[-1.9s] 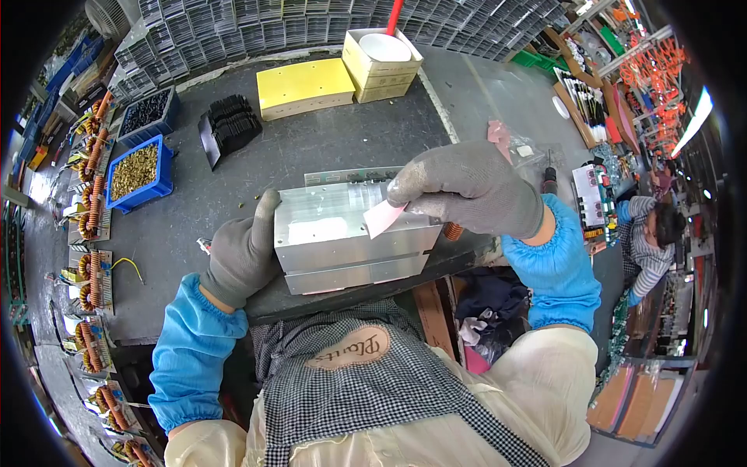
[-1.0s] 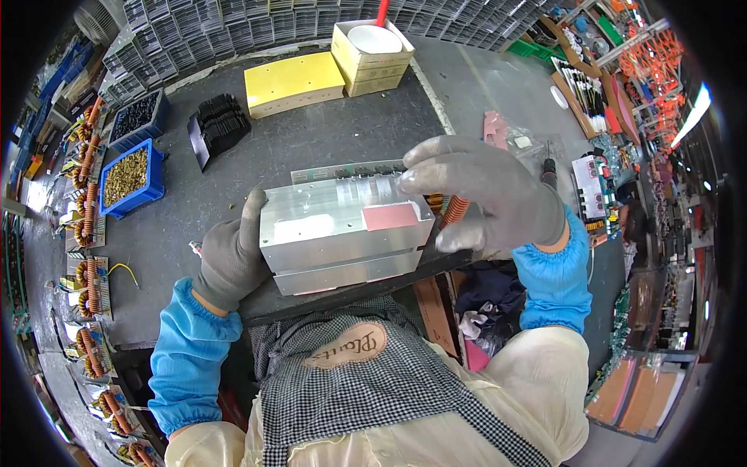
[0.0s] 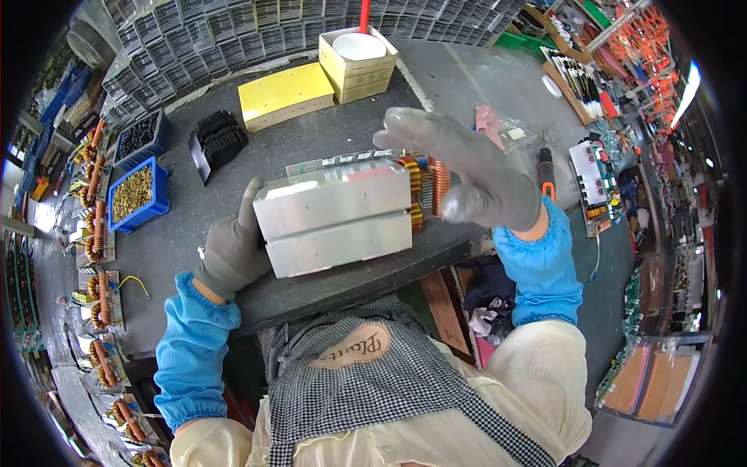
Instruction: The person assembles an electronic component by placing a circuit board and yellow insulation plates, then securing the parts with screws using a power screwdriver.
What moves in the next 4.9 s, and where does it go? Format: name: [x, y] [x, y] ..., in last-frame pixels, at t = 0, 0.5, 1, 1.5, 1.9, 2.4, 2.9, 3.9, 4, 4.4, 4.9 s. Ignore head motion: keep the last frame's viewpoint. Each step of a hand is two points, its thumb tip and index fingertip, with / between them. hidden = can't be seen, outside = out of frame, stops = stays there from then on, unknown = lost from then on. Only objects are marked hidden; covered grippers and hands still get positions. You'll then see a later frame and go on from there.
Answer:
circuit board assembly with aluminium heatsinks and copper coils: [341, 217] [334, 192] [341, 191] stops
pink thermal pad: hidden hidden hidden hidden hidden hidden hidden hidden [485, 130] [497, 135] [407, 130]
left hand: [284, 246]/[256, 180] [282, 250]/[263, 173] [284, 248]/[270, 171] [277, 250]/[266, 183] [275, 252]/[265, 190] [275, 251]/[263, 186] [282, 251]/[267, 174] [281, 252]/[265, 175] unknown
right hand: [452, 228]/[395, 125] [374, 109]/[351, 99] [355, 122]/[340, 117] [510, 142]/[509, 136] [473, 144]/[475, 134] [509, 131]/[507, 118] [516, 136]/[519, 131] [487, 139]/[487, 124] [492, 136]/[492, 123] [506, 130]/[508, 119] [448, 114]/[429, 72]

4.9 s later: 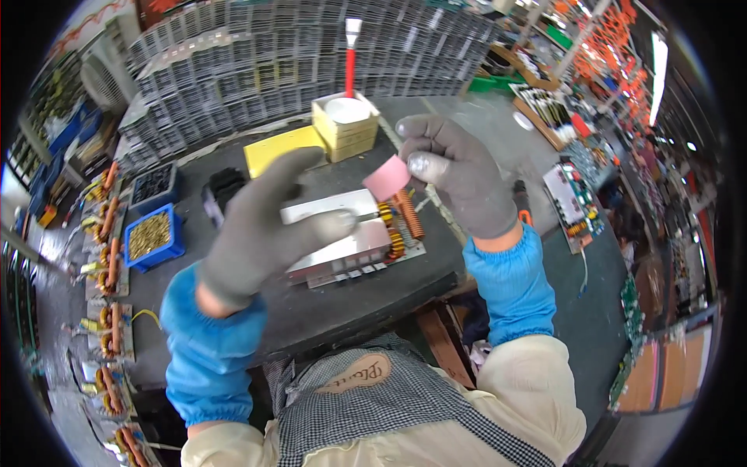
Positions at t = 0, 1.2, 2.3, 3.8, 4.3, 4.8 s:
circuit board assembly with aluminium heatsinks and copper coils: [347, 237] [347, 237] [339, 255] [334, 268] [336, 253] [332, 239]
pink thermal pad: [386, 179] [331, 176] [307, 190] [292, 245] hidden hidden
left hand: [345, 221]/[319, 162] [259, 255]/[236, 209] [292, 295]/[269, 231] [292, 289]/[270, 228] [291, 285]/[270, 224] [296, 294]/[271, 228]
right hand: [415, 163]/[400, 132] [350, 163]/[339, 138] [333, 187]/[321, 166] [345, 294]/[300, 219] [330, 251]/[298, 192] [293, 188]/[287, 173]

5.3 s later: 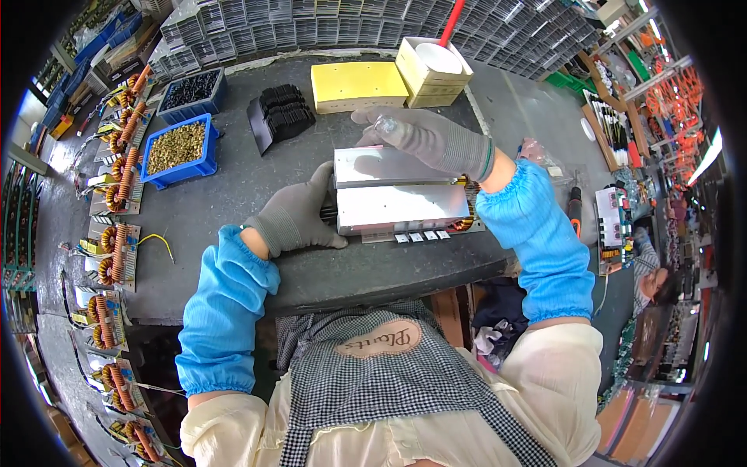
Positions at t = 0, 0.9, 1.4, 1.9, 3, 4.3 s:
yellow insulation plate: [357, 82] [357, 82] [357, 82] [357, 82] [354, 91] [357, 56]
right hand: [381, 128]/[357, 122] [384, 138]/[370, 115] [383, 141]/[367, 119] [377, 143]/[363, 120] [380, 123]/[351, 89] [381, 53]/[373, 41]

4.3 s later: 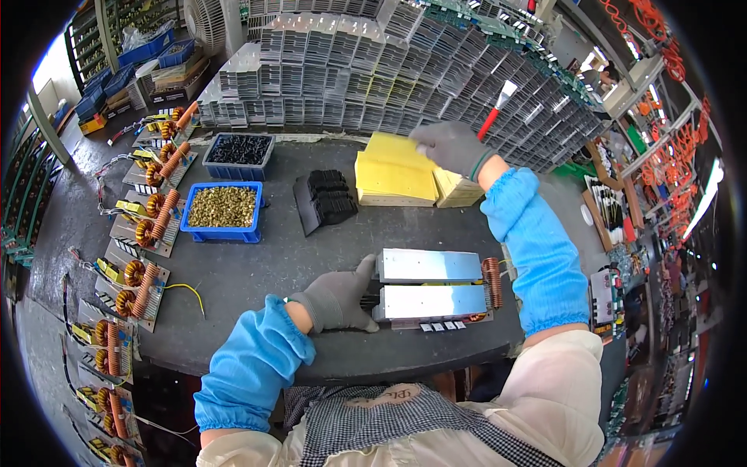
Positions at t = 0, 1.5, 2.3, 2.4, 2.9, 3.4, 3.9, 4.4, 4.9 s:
yellow insulation plate: [399, 152] [453, 272] [431, 281] stops
left hand: [372, 330]/[368, 254] [400, 272]/[388, 214] [380, 261]/[364, 222] [382, 262]/[366, 222] [382, 264]/[368, 225] [257, 154]/[251, 135] [240, 149]/[241, 145] [272, 146]/[281, 141] [383, 260]/[390, 252]
right hand: [422, 153]/[415, 140] [492, 270]/[503, 231] [471, 285]/[471, 273] [470, 285]/[471, 274] [471, 284]/[472, 271] [504, 270]/[494, 251] [501, 270]/[494, 252] [510, 267]/[502, 253] [423, 269]/[419, 229]

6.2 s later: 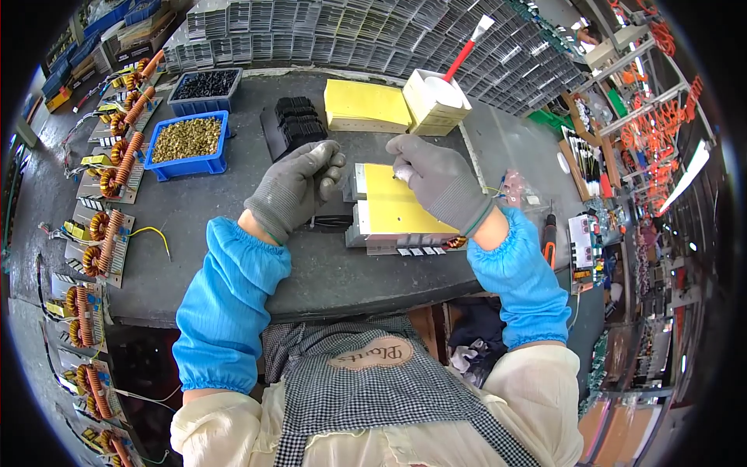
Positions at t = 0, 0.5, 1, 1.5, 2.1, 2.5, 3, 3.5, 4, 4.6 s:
small black screw: hidden hidden hidden [335, 146] [436, 178] stops
small black screw: hidden hidden hidden hidden hidden hidden hidden hidden [338, 147] [399, 218]
left hand: [322, 147]/[336, 146] [329, 143]/[340, 157] [335, 145]/[345, 162] [325, 139]/[341, 157] [307, 146]/[317, 132] [307, 142]/[319, 138] [306, 137]/[319, 132] [312, 130]/[328, 143] [334, 142]/[347, 161] [307, 150]/[315, 140]
right hand: [401, 168]/[394, 148] [403, 169]/[398, 154] [395, 167]/[389, 160] [346, 160]/[335, 132] [443, 169]/[442, 150] [437, 174]/[438, 157] [437, 176]/[438, 168] [436, 172]/[435, 154] [339, 164]/[329, 135] [408, 210]/[398, 191]

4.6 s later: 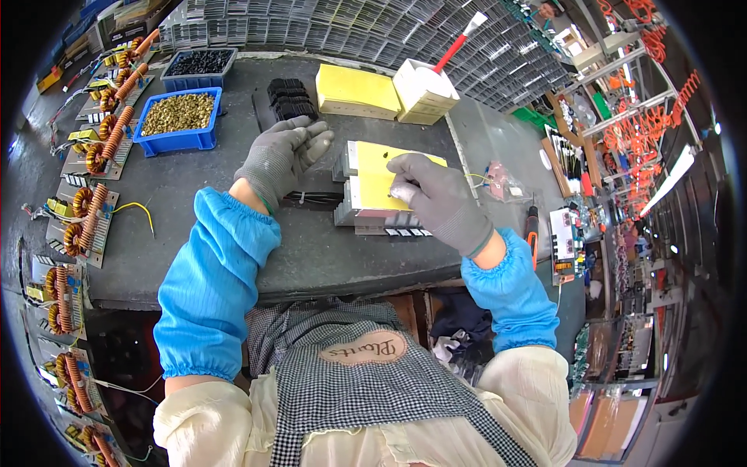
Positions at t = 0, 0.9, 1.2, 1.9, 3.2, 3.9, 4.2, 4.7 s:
small black screw: hidden hidden [344, 126] [432, 191] [377, 181] hidden hidden hidden
green circuit board: hidden hidden hidden hidden [595, 405] [544, 417] [539, 413] [574, 378]
left hand: [299, 128]/[307, 121] [323, 118]/[338, 128] [322, 119]/[342, 135] [307, 98]/[325, 115] [271, 97]/[288, 98] [266, 73]/[266, 71] [198, 77]/[206, 73] [467, 138]/[469, 125]
right hand: [399, 187]/[390, 169] [395, 204]/[388, 183] [355, 151]/[352, 118] [441, 184]/[438, 164] [544, 274]/[553, 267] [528, 430]/[533, 427] [536, 440]/[537, 436] [559, 413]/[560, 407]

